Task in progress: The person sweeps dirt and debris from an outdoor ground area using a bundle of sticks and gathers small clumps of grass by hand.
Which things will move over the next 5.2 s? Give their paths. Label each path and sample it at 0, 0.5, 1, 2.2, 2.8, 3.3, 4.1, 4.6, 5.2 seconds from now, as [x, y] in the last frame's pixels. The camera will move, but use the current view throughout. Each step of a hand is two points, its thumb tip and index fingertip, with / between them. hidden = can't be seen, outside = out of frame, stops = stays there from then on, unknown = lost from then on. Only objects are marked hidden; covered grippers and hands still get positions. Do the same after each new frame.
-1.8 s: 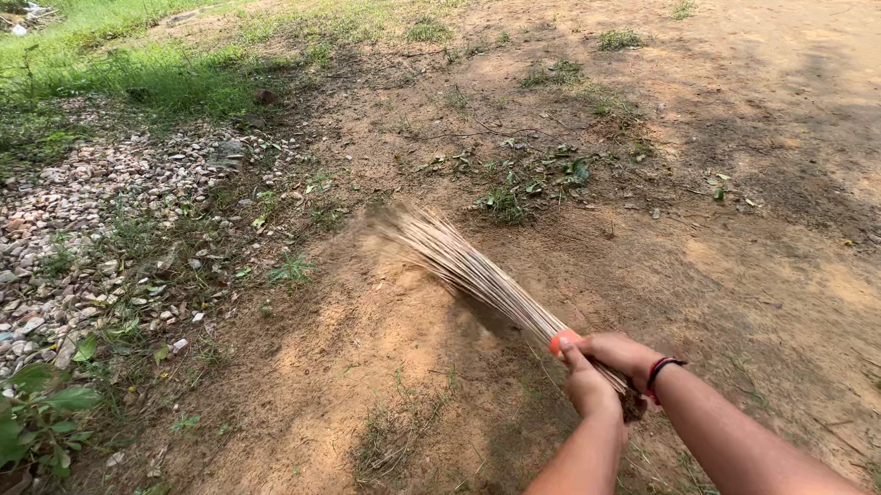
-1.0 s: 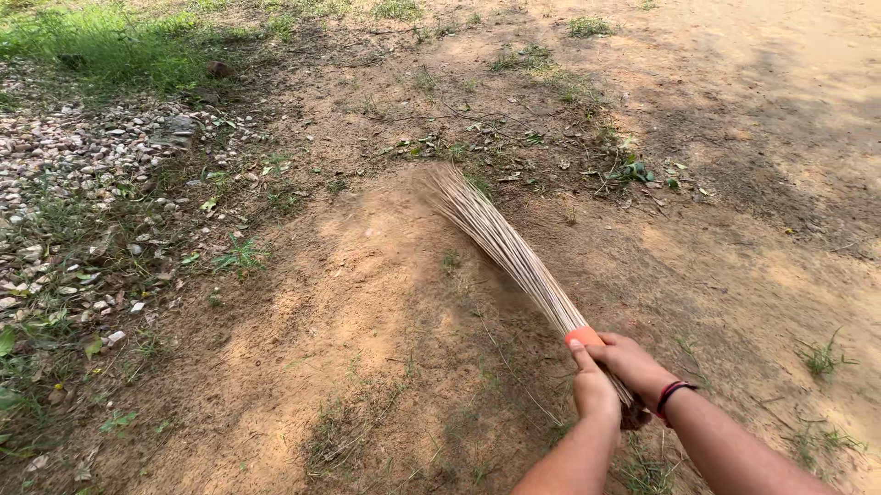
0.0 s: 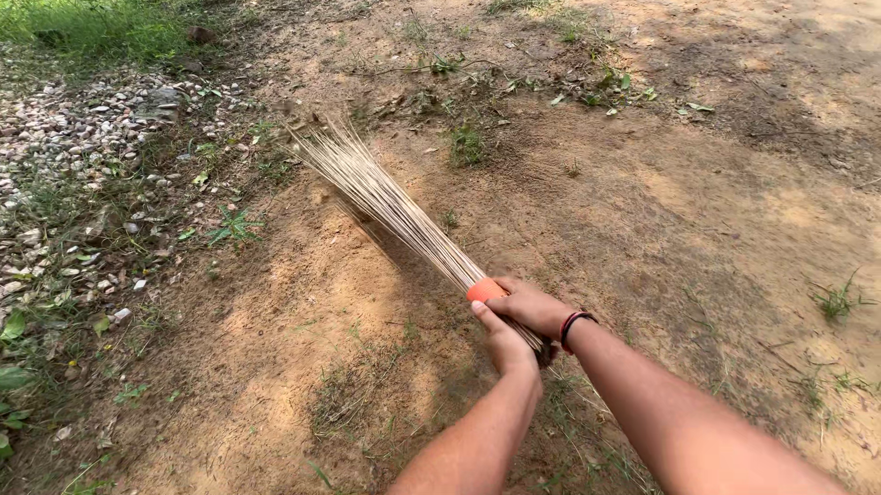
stick broom with orange band: [427, 241] [710, 234] [489, 206] [669, 180] [640, 185] [777, 240] [725, 185] [518, 179] [640, 203]
left hand: [478, 303]/[524, 322] [625, 267]/[609, 310] [490, 278]/[522, 313] [605, 220]/[593, 267] [607, 213]/[630, 255] [702, 264]/[679, 304] [662, 238]/[663, 292] [503, 243]/[531, 262] [559, 237]/[576, 261]
right hand: [484, 303]/[482, 292] [634, 277]/[626, 284] [498, 279]/[499, 275] [616, 231]/[616, 228] [612, 215]/[599, 227] [705, 277]/[693, 284] [675, 244]/[672, 249] [512, 234]/[524, 235] [570, 249]/[579, 259]

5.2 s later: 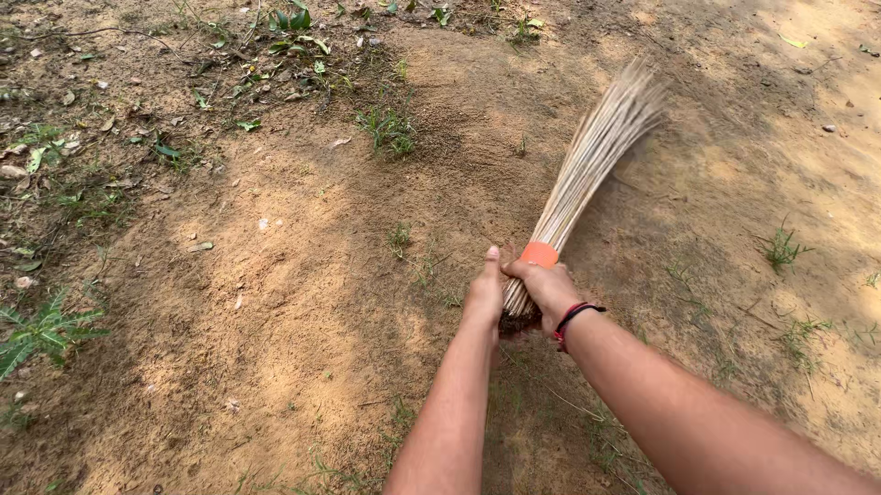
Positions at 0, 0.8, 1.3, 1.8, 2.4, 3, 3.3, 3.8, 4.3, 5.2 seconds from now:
stick broom with orange band: [570, 197] [686, 195] [640, 148] [686, 185] [805, 182] [553, 173] [634, 145] [484, 229] [442, 266] [526, 214]
left hand: [489, 248]/[506, 266] [654, 207]/[628, 250] [632, 208]/[637, 237] [661, 214]/[656, 251] [756, 227]/[720, 259] [577, 248]/[596, 273] [618, 241]/[618, 270] [507, 322]/[534, 344] [525, 342]/[560, 339] [540, 306]/[566, 344]
right hand: [506, 262]/[514, 268] [648, 223]/[634, 236] [634, 226]/[630, 218] [659, 234]/[650, 250] [737, 238]/[735, 239] [578, 254]/[575, 249] [621, 221]/[616, 224] [490, 306]/[495, 298] [503, 337]/[508, 324] [526, 288]/[535, 284]

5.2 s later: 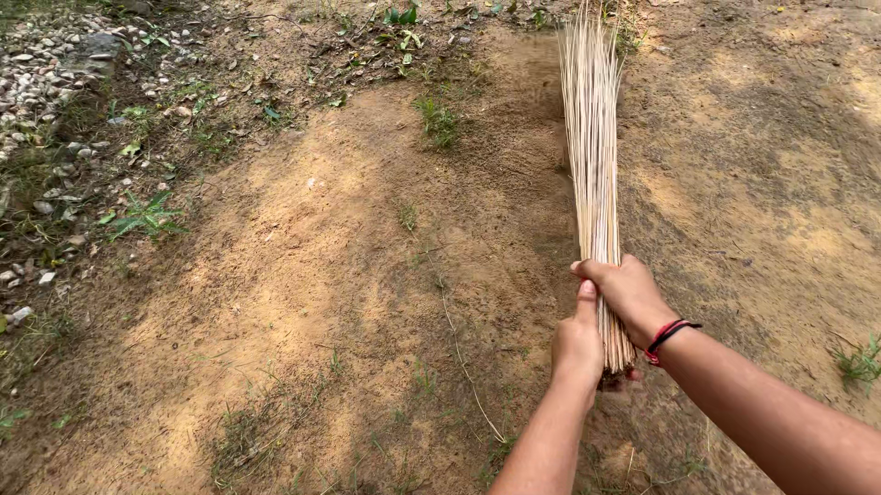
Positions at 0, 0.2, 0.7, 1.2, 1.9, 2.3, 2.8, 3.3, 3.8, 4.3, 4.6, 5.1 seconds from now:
stick broom with orange band: [596, 199] [481, 212] [546, 206] [414, 257] [449, 246] [454, 229] [539, 216] [454, 258] [453, 176] [368, 227] [323, 263] [418, 214]
left hand: [585, 291]/[605, 339] [536, 326]/[582, 336] [566, 302]/[610, 329] [488, 338]/[524, 324] [525, 326]/[574, 315] [531, 344]/[562, 326] [569, 302]/[613, 322] [533, 339]/[569, 329] [447, 263]/[491, 305] [391, 295]/[443, 307] [399, 357]/[437, 330] [431, 315]/[472, 313]
right hand: [572, 266]/[587, 270] [519, 309]/[535, 287] [553, 283]/[577, 280] [463, 323]/[480, 306] [502, 311]/[522, 297] [507, 316]/[529, 298] [551, 284]/[570, 280] [510, 318]/[524, 298] [442, 238]/[458, 246] [380, 279]/[398, 278] [364, 341]/[391, 292] [420, 289]/[451, 269]

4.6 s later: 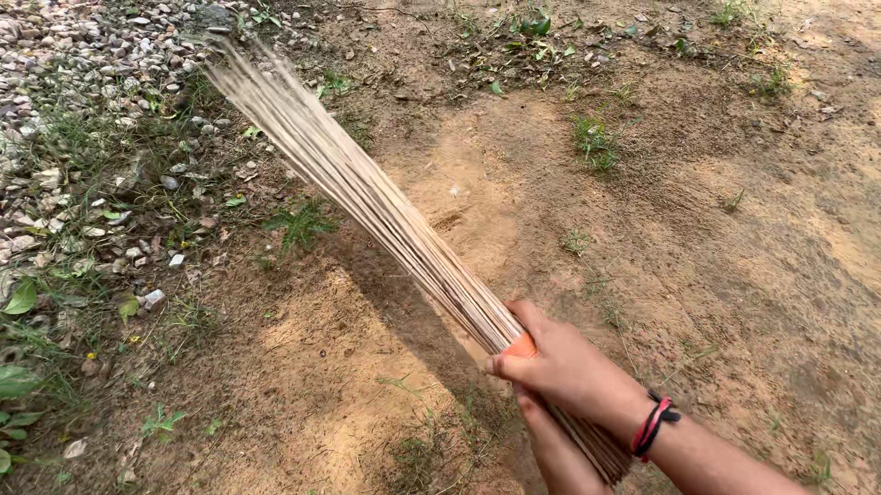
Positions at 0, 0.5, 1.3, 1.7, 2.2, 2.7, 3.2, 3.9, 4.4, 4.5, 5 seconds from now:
stick broom with orange band: [438, 268] [540, 228] [515, 212] [499, 237] [490, 215] [575, 198] [501, 216] [424, 206] [572, 125] [532, 123] [428, 191]
left hand: [515, 379]/[548, 353] [547, 337]/[581, 338] [527, 322]/[568, 323] [527, 318]/[569, 340] [530, 316]/[571, 320] [571, 265]/[608, 303] [543, 282]/[599, 287] [500, 245]/[561, 239] [553, 179]/[560, 218] [523, 202]/[549, 240] [463, 229]/[471, 253]
right hand: [494, 360]/[510, 308] [545, 310]/[568, 290] [523, 293]/[540, 283] [523, 299]/[530, 305] [517, 289]/[531, 276] [572, 247]/[571, 262] [537, 268]/[555, 268] [478, 241]/[490, 240] [557, 167]/[549, 183] [528, 176]/[526, 189] [461, 222]/[459, 239]

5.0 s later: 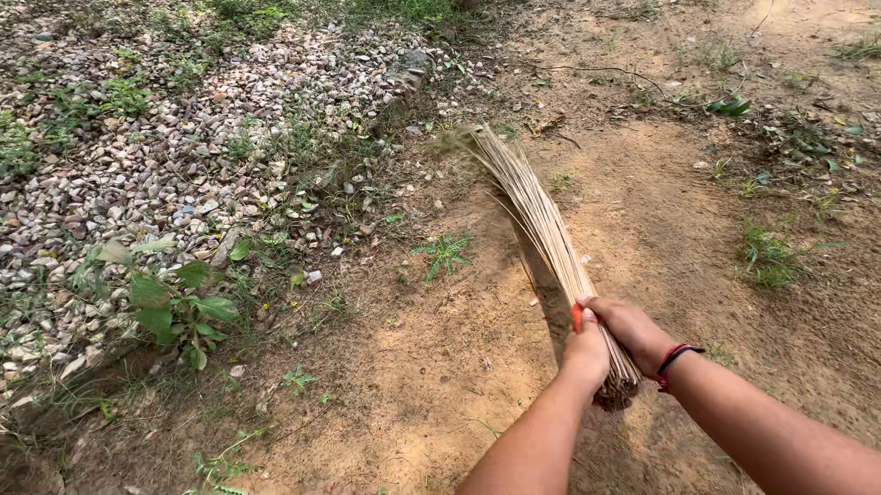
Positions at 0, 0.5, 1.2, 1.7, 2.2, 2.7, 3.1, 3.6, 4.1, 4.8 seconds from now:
stick broom with orange band: [557, 258] [576, 232] [643, 232] [550, 219] [694, 217] [556, 212] [572, 185] [506, 201] [512, 205] [512, 205]
small green weed: [445, 253] [445, 253] [445, 253] [445, 253] [445, 253] [445, 253] [445, 253] [425, 260] [428, 271] [424, 228]
left hand: [584, 307]/[584, 329] [573, 302]/[603, 339] [635, 262]/[658, 322] [581, 281]/[606, 306] [673, 263]/[649, 294] [596, 271]/[629, 301] [567, 248]/[579, 286] [472, 295]/[463, 293] [440, 292]/[440, 299] [445, 259]/[447, 263]
right hand: [584, 299]/[576, 314] [576, 286]/[579, 294] [628, 255]/[615, 260] [576, 264]/[575, 273] [688, 255]/[679, 269] [589, 259]/[600, 267] [577, 234]/[591, 241] [516, 282]/[514, 250] [457, 285]/[455, 292] [464, 237]/[473, 219]

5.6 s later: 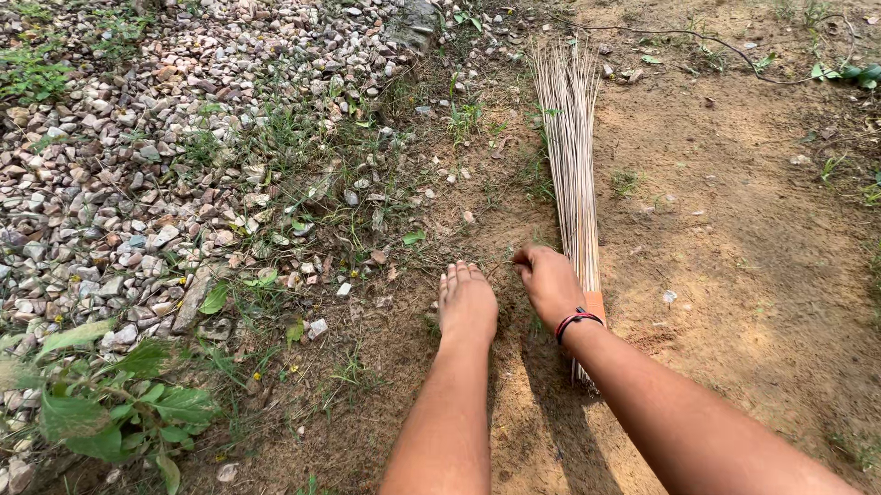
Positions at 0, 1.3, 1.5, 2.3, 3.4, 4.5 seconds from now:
small green weed: [507, 261] [484, 295] [498, 298] [555, 316] [505, 289] [486, 307]
left hand: [473, 282]/[466, 261] [464, 301]/[474, 296] [486, 307]/[488, 301] [474, 318]/[476, 320] [438, 278]/[445, 279] [410, 284]/[415, 274]
right hand: [521, 266]/[518, 259] [494, 291]/[493, 296] [509, 296]/[512, 300] [557, 297]/[555, 301] [517, 290]/[510, 296] [509, 324]/[499, 308]

